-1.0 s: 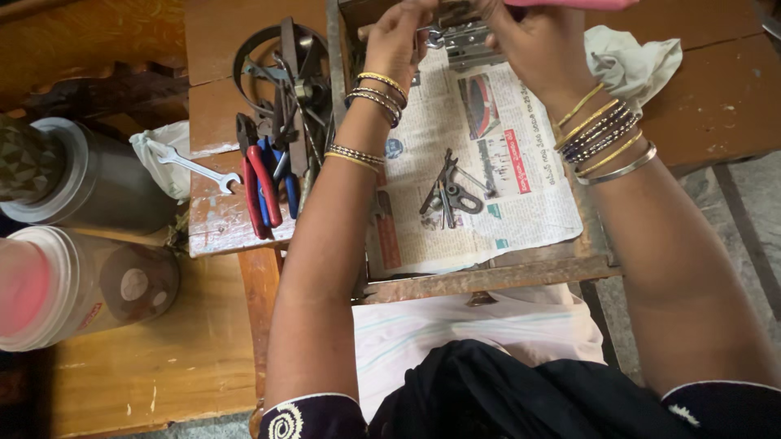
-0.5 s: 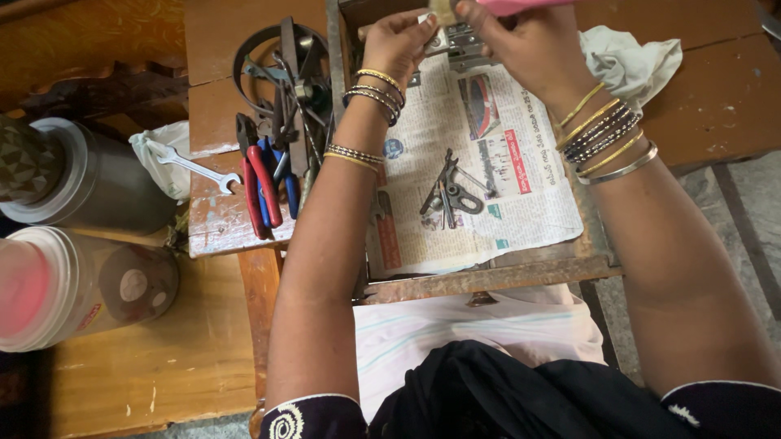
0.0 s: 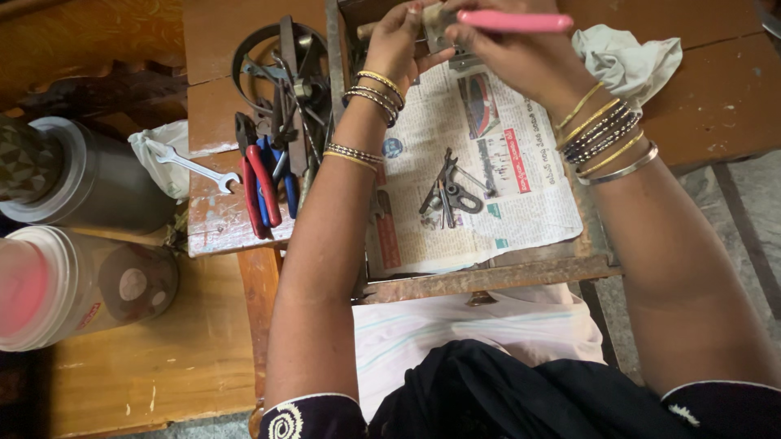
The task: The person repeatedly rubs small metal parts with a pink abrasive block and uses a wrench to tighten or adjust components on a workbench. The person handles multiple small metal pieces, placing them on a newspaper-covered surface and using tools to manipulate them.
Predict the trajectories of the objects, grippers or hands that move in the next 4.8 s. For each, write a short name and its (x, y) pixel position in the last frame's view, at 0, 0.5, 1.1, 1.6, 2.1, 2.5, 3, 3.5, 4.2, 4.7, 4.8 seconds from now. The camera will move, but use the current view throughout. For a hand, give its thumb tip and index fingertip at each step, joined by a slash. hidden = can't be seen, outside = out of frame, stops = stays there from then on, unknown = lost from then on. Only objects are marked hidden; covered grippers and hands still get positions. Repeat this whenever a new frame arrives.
pink-handled brush: (491, 21) (485, 29) (472, 11) (468, 16) (465, 14) (457, 12) (473, 14) (472, 13) (475, 18) (475, 16) (476, 23)
left hand: (413, 6)/(431, 3) outside/(429, 3) (411, 0)/(429, 2) (426, 20)/(432, 12) (428, 24)/(435, 5) (430, 22)/(432, 4) (429, 17)/(430, 9) (428, 14)/(430, 10) (433, 20)/(432, 19) stops
right hand: (455, 38)/(464, 24) (452, 33)/(449, 21) (462, 15)/(473, 15) (463, 22)/(471, 26) (471, 11)/(474, 20) (484, 6)/(485, 16) (476, 17)/(480, 22) (480, 10)/(484, 22) (463, 31)/(466, 32) (463, 25)/(466, 22) (460, 36)/(466, 30)

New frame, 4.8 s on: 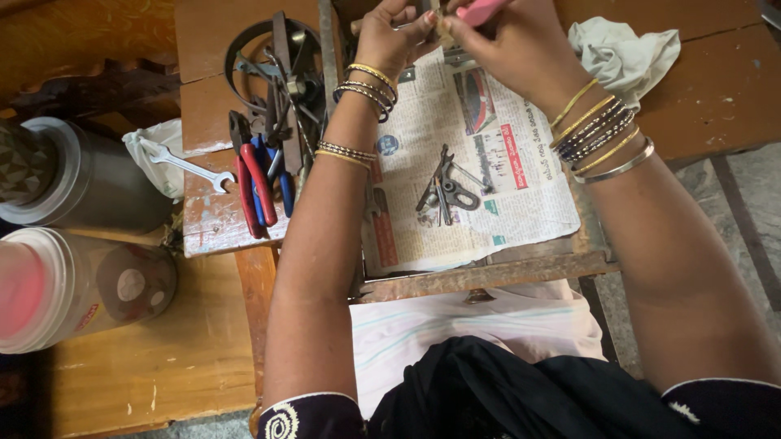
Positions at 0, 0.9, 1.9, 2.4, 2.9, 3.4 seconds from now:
left hand: (431, 15)/(430, 9) (428, 14)/(429, 9) (426, 9)/(426, 12) (424, 6)/(423, 11) (419, 10)/(421, 5) (415, 10)/(420, 5)
right hand: (456, 27)/(463, 21) (453, 23)/(464, 21) (463, 14)/(467, 15) (460, 14)/(465, 16) (463, 10)/(470, 13) (459, 25)/(457, 19)

